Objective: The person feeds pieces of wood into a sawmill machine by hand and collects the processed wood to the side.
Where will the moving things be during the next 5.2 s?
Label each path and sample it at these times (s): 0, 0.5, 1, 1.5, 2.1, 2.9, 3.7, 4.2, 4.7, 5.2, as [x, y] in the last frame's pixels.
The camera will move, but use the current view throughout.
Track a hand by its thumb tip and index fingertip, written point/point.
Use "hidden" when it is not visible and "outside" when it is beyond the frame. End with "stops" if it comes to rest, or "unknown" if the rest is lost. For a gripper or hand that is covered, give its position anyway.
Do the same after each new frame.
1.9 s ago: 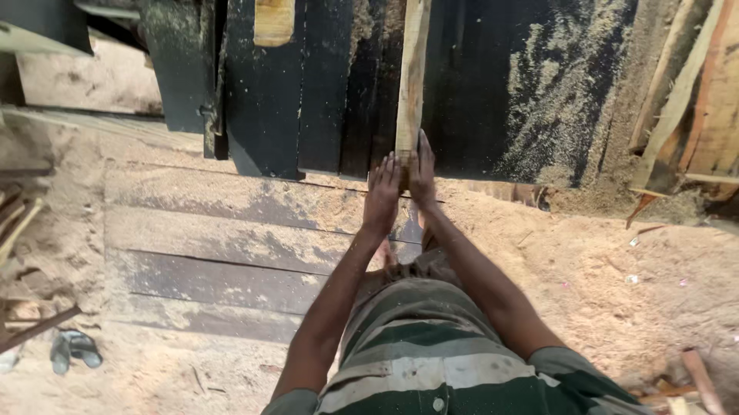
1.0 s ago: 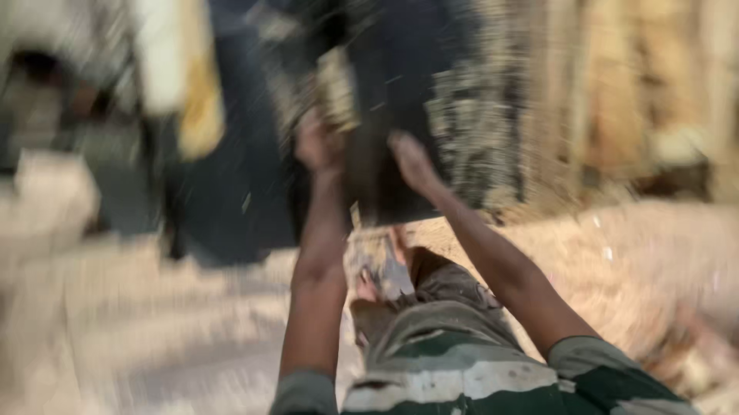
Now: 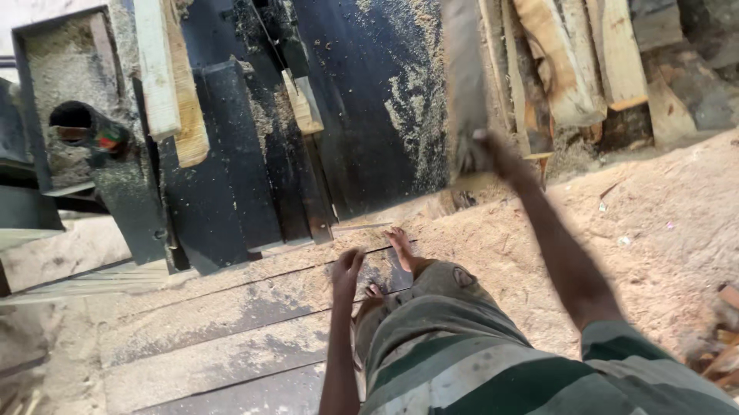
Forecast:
reddish-brown wood slab: [465, 75] [395, 248] [329, 283] [287, 283] [275, 228] [278, 146] [264, 146] [256, 146] hidden hidden
light yellowish wood plank: hidden hidden hidden hidden hidden [481, 79] [481, 79] [427, 103] [329, 280] [269, 329]
left hand: [358, 254]/[360, 251] [381, 383]/[384, 370] outside/[365, 414] [338, 407]/[346, 395] [336, 345]/[301, 324] [330, 221]/[284, 192] [266, 176]/[272, 179] [370, 231]/[369, 224] [337, 409]/[332, 400] outside
right hand: [466, 161]/[500, 130] [395, 274]/[416, 243] [326, 306]/[347, 268] [281, 300]/[297, 261] [288, 297]/[305, 259] [294, 162]/[305, 144] [378, 134]/[389, 109] [413, 184]/[430, 161] [341, 318]/[359, 288] [274, 325]/[289, 285]

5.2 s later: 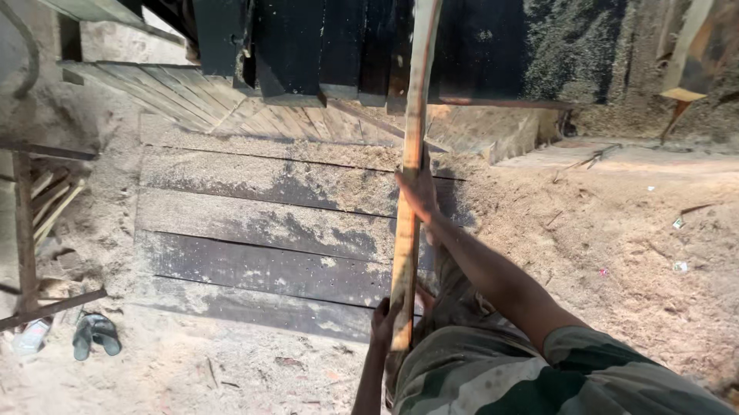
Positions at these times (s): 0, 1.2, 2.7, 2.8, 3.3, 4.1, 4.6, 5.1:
light yellowish wood plank: [412, 167] outside outside outside hidden hidden hidden hidden
tan rough wood strip: hidden outside outside outside [436, 173] [454, 60] outside outside
left hand: [401, 298]/[402, 296] [499, 49]/[469, 2] [549, 75]/[534, 84] [517, 110]/[510, 121] [408, 305]/[409, 299] [425, 213]/[418, 222] [498, 103]/[466, 62] [517, 7]/outside
right hand: [397, 175]/[424, 144] [465, 16]/outside [549, 94]/[575, 77] [501, 141]/[519, 121] [411, 204]/[443, 176] [429, 76]/[461, 51] [464, 44]/[503, 17] outside

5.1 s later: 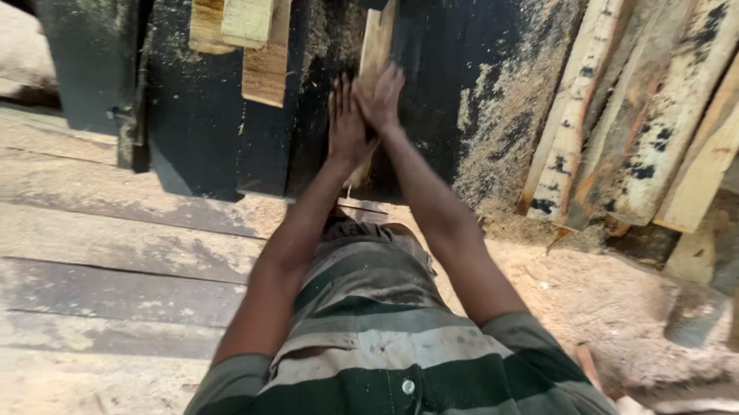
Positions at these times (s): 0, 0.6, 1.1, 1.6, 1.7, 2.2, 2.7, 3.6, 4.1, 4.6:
tan rough wood strip: [374, 63] [375, 105] [370, 89] hidden hidden hidden hidden hidden hidden hidden
pale wood slab with black spots: [577, 104] [577, 104] [577, 104] [388, 233] [373, 276] [300, 265] [339, 172] [341, 149] [346, 137] [348, 111]
left hand: [381, 130]/[352, 79] [345, 180]/[351, 150] [381, 200]/[387, 202] [325, 338]/[323, 335] [312, 385]/[312, 380] [289, 376]/[294, 375] [317, 290]/[309, 274] [339, 276]/[314, 233] [330, 264]/[321, 229] [328, 218]/[324, 192]
right hand: [354, 78]/[394, 57] [364, 147]/[382, 124] [524, 174]/[572, 160] [370, 273]/[387, 258] [347, 282]/[369, 262] [282, 274]/[313, 242] [308, 223]/[351, 191] [312, 209]/[339, 190] [323, 200]/[367, 178] [324, 169]/[366, 147]

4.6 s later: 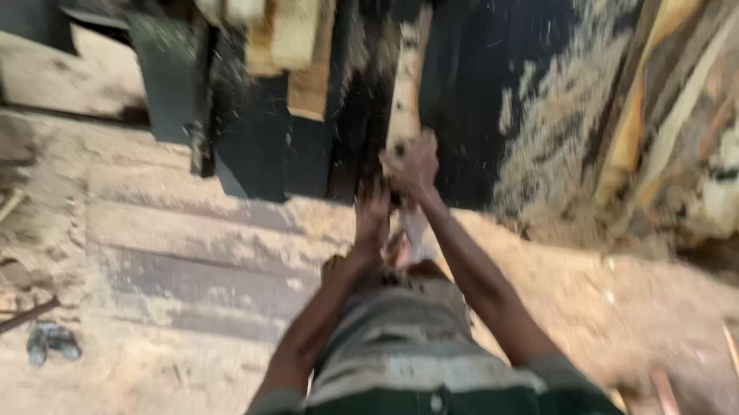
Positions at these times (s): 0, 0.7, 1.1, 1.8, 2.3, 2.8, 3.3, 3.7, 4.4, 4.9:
pale wood slab with black spots: [406, 92] [385, 60] [400, 1] hidden hidden hidden hidden hidden hidden hidden
yellow tapered slab with dark bark: [635, 98] [635, 98] [593, 116] [357, 290] [336, 221] [359, 117] [353, 128] [354, 112] [374, 90] [374, 90]
yellow-brown rough-edged wood strip: hidden hidden hidden hidden hidden [624, 93] [624, 93] [624, 93] [624, 93] [538, 180]
left hand: [387, 203]/[383, 177] [364, 97]/[346, 79] [417, 161]/[421, 155] [344, 381]/[350, 372] [330, 329]/[338, 322] [352, 229]/[358, 228] [356, 251]/[332, 225] [353, 210]/[334, 178] [384, 143]/[339, 104] [420, 259]/[421, 250]
right hand: [380, 152]/[422, 127] [568, 129]/[620, 115] [529, 143]/[570, 127] [353, 277]/[368, 259] [331, 210]/[363, 194] [352, 85]/[395, 78] [334, 211]/[361, 184] [332, 162]/[361, 134] [568, 156]/[612, 142] [410, 259]/[438, 237]

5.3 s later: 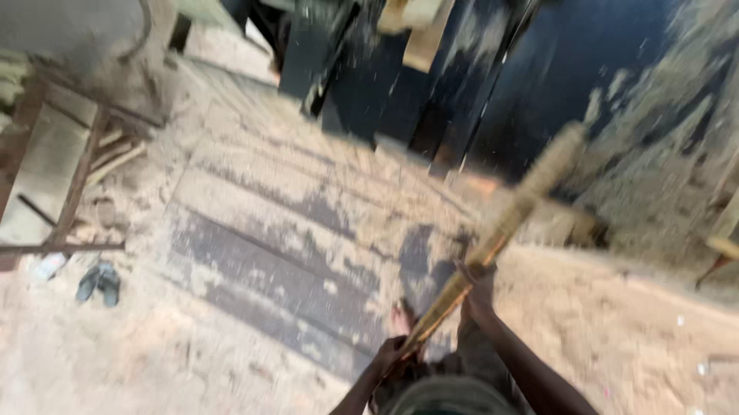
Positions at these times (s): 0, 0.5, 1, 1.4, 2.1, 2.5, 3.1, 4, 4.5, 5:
yellow-brown rough-edged wood strip: [491, 242] [448, 154] [470, 107] [497, 66] [495, 80] [505, 59] [485, 75] hidden hidden hidden
wide orange-brown bark slab: hidden hidden hidden [712, 106] [712, 106] [712, 106] [661, 95] [420, 224] [424, 208] [451, 149]
left hand: [420, 332]/[422, 335] [405, 272]/[408, 276] [427, 233]/[427, 236] [468, 167]/[457, 136] [490, 146]/[479, 110] [503, 106]/[488, 73] [563, 171]/[549, 173] [378, 352]/[385, 346] [377, 329]/[384, 328] [401, 276]/[404, 275]
right hand: [455, 270]/[486, 249] [426, 183]/[463, 165] [443, 142]/[480, 125] [454, 137]/[484, 127] [467, 133]/[490, 120] [533, 101]/[543, 101] [587, 178]/[582, 183] [424, 240]/[436, 232] [428, 213]/[450, 204] [457, 158]/[474, 156]

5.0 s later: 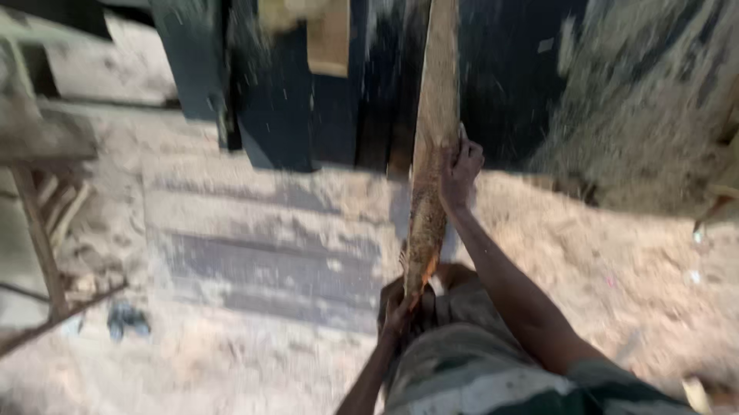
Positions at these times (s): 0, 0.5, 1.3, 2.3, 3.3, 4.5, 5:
wide orange-brown bark slab: [434, 138] [441, 77] [455, 8] [448, 7] hidden hidden hidden
long tan rounded wood slab: hidden hidden outside outside [476, 217] [421, 197] [413, 149]
left hand: [416, 288]/[418, 280] [421, 214]/[427, 219] [437, 112]/[420, 71] [447, 80]/[422, 55] [416, 323]/[406, 322] [406, 315]/[406, 324] [403, 295]/[404, 300]
right hand: [444, 146]/[461, 131] [460, 52]/[471, 44] [424, 76]/[478, 32] [661, 52]/outside [455, 195]/[467, 181] [402, 193]/[427, 165] [396, 150]/[432, 122]

